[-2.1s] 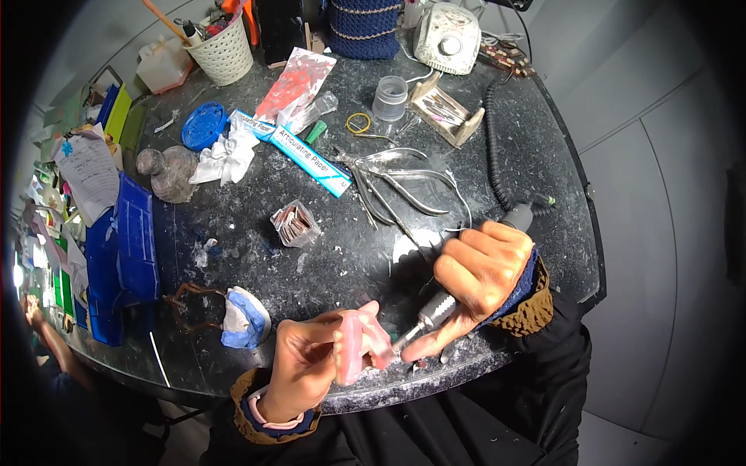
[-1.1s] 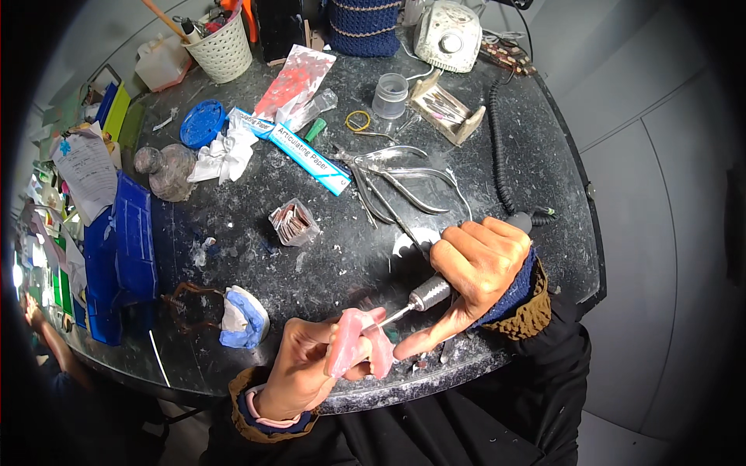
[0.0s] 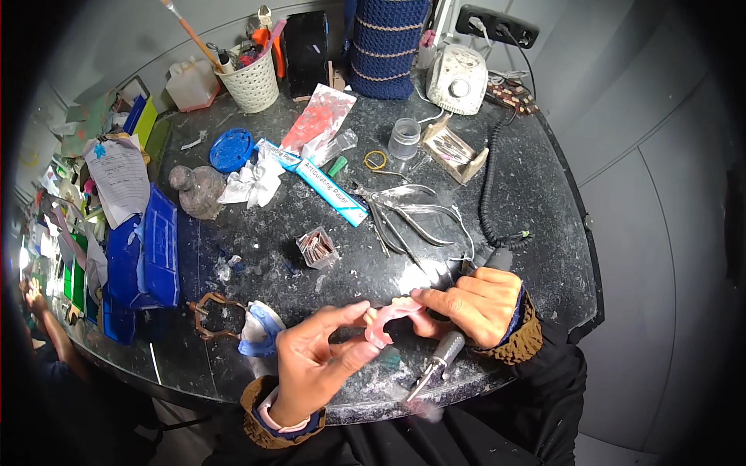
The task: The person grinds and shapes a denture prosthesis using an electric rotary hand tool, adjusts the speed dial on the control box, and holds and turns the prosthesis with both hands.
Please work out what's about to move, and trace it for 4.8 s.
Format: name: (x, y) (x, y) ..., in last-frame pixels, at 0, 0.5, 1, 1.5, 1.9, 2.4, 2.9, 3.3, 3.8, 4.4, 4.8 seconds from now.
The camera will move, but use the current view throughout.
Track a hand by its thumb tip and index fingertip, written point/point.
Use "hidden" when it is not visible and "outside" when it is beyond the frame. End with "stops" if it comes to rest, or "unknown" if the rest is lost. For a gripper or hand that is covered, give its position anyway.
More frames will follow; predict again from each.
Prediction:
pink denture with white teeth: (394, 317) (396, 328) (402, 332) (402, 338) (407, 352) (379, 366) (382, 366) (385, 367) (384, 376) (388, 384) (378, 386)
grey electric rotary handpiece with coiled cord: (466, 319) (457, 305) (457, 310) (453, 309) (461, 303) (462, 298) (463, 296) (463, 302) (465, 305) stops
left hand: (363, 336)/(363, 303) (372, 353)/(364, 324) (371, 355)/(367, 327) (374, 350)/(371, 324) (375, 352)/(379, 324) (378, 356)/(391, 323) (381, 356)/(385, 325) (380, 355)/(386, 321) (380, 358)/(388, 324) (384, 362)/(395, 330) (387, 365)/(392, 335)
right hand: (425, 316)/(423, 287) (399, 354)/(455, 300) (402, 364)/(457, 307) (402, 368)/(455, 305) (414, 372)/(464, 305) (409, 362)/(465, 303) (406, 354)/(464, 304) (413, 347)/(457, 304) (426, 341)/(458, 310) (449, 331)/(459, 310) (438, 337)/(457, 309)

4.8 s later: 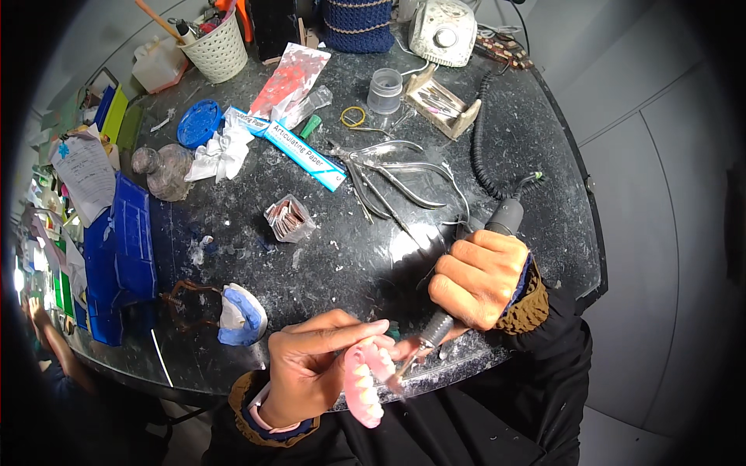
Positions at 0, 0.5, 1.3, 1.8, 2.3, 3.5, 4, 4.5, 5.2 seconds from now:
pink denture with white teeth: (365, 376) (369, 365) (382, 369) (389, 374) (393, 377) (397, 375) (367, 380) (360, 382) (348, 375)
left hand: (373, 351)/(378, 315) (366, 345)/(373, 307) (367, 348)/(376, 307) (368, 348)/(380, 311) (371, 352)/(390, 315) (378, 357)/(396, 318) (380, 359)/(387, 319) (380, 364)/(389, 328) (366, 352)/(387, 327)
right hand: (431, 315)/(452, 282) (401, 339)/(456, 283) (403, 334)/(458, 281) (422, 317)/(462, 284) (427, 314)/(455, 286) (433, 316)/(450, 294) (405, 343)/(458, 283) (404, 344)/(462, 282) (403, 351)/(456, 285)

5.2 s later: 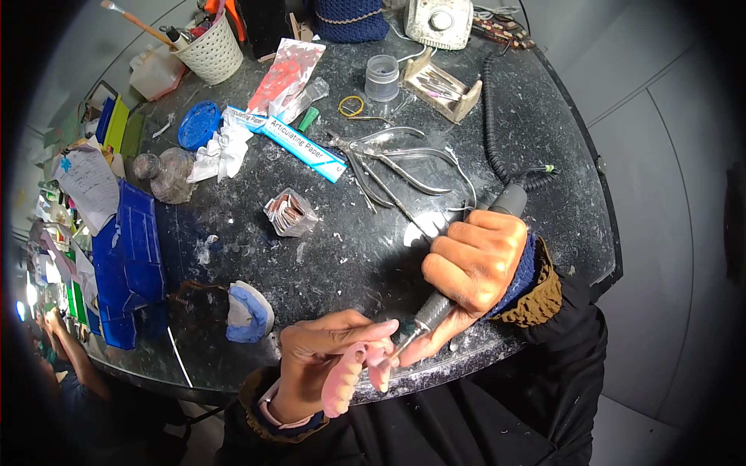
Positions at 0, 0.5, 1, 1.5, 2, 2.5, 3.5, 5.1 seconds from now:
pink denture with white teeth: (351, 370) (343, 370) (343, 372) (352, 372) (344, 360) (337, 341) (339, 351) (363, 332)
left hand: (369, 346)/(391, 320) (360, 348)/(387, 339) (363, 349)/(391, 338) (376, 343)/(390, 325) (360, 332)/(381, 318) (349, 321)/(356, 296) (352, 325)/(351, 310) (367, 332)/(368, 281)
right hand: (410, 344)/(463, 274) (408, 343)/(465, 278) (405, 344)/(463, 277) (406, 340)/(464, 275) (400, 339)/(461, 272) (380, 340)/(462, 272) (386, 335)/(467, 269) (397, 321)/(463, 259)

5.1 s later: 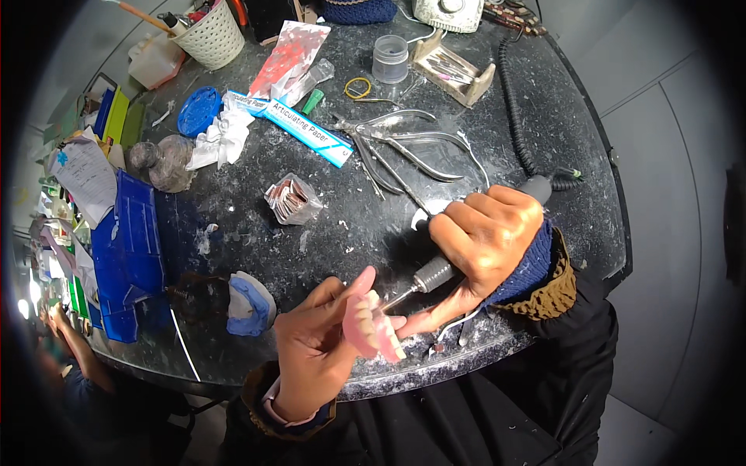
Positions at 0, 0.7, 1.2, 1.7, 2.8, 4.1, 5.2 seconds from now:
pink denture with white teeth: (369, 327) (377, 329) (373, 334) (375, 335) (379, 346) (346, 318) (375, 343)
grey electric rotary handpiece with coiled cord: (477, 240) (477, 244) (473, 246) (473, 243) (479, 258) (471, 305) (493, 266)
left hand: (373, 326)/(375, 273) (375, 319)/(376, 272) (371, 317)/(377, 272) (365, 316)/(377, 273) (382, 323)/(381, 273) (355, 307)/(350, 262) (364, 372)/(369, 336)
right hand: (405, 316)/(476, 251) (409, 317)/(472, 255) (404, 314)/(470, 257) (405, 310)/(468, 255) (454, 284)/(463, 267) (416, 313)/(397, 299) (425, 353)/(483, 261)

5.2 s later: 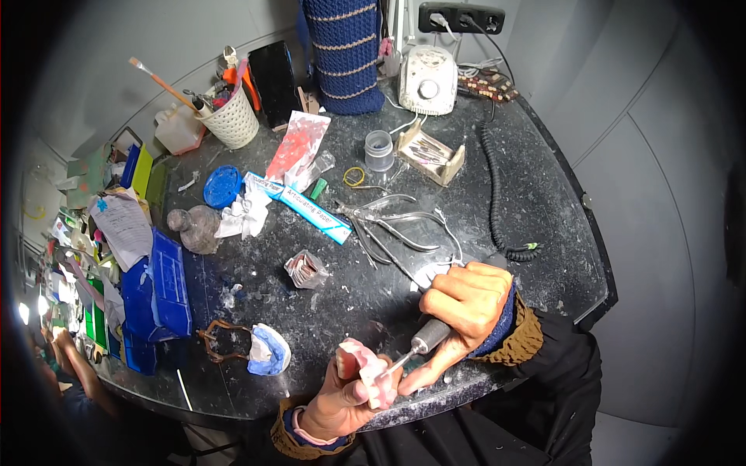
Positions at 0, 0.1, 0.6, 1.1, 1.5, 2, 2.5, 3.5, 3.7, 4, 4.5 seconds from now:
pink denture with white teeth: (367, 369) (370, 367) (371, 363) (372, 362) (372, 360) (372, 360) (374, 363) (393, 402) (396, 412) (399, 418) (405, 421)
left hand: (358, 390)/(363, 365) (361, 386)/(362, 359) (373, 386)/(377, 358) (376, 382)/(383, 367) (382, 382)/(378, 362) (380, 378)/(376, 358) (379, 385)/(370, 362) (414, 414)/(413, 406) (418, 423)/(421, 411) (422, 427)/(422, 414) (411, 414)/(427, 405)
right hand: (408, 381)/(449, 309) (411, 383)/(448, 315) (425, 364)/(453, 315) (427, 356)/(456, 317) (438, 338)/(461, 312) (441, 334)/(460, 313) (438, 344)/(463, 310) (451, 356)/(460, 319) (452, 360)/(462, 322) (438, 408)/(463, 326) (446, 413)/(460, 329)

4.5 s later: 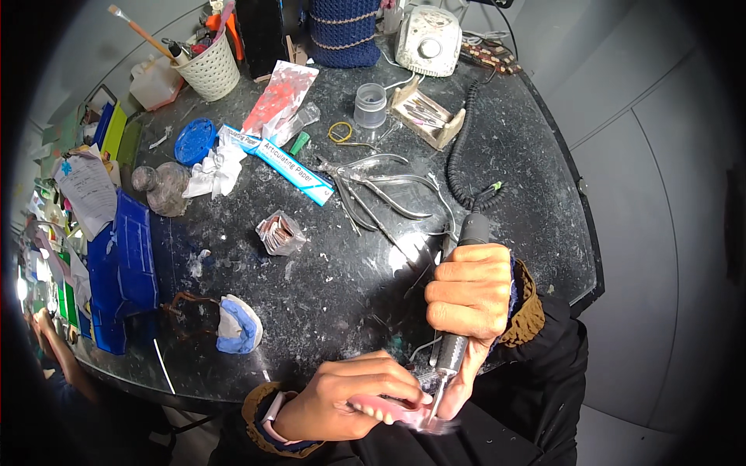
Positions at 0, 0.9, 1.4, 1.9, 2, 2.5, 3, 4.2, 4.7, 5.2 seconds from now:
pink denture with white teeth: (392, 411) (409, 419) (408, 418) (407, 418) (407, 418) (408, 420) (407, 422) (407, 418) stops
left hand: (397, 402)/(416, 394) (397, 411)/(412, 401) (394, 411)/(409, 399) (396, 411)/(408, 400) (396, 412)/(405, 401) (397, 413)/(405, 403) (397, 414)/(408, 404) (396, 409)/(402, 404) (390, 413)/(406, 403) (394, 408)/(410, 397)
right hand: (437, 403)/(457, 311) (434, 409)/(446, 316) (429, 391)/(446, 317) (428, 399)/(449, 313) (426, 400)/(448, 314) (423, 394)/(448, 313) (426, 397)/(449, 315) (423, 398)/(445, 316) (424, 401)/(442, 319) (428, 396)/(454, 314)

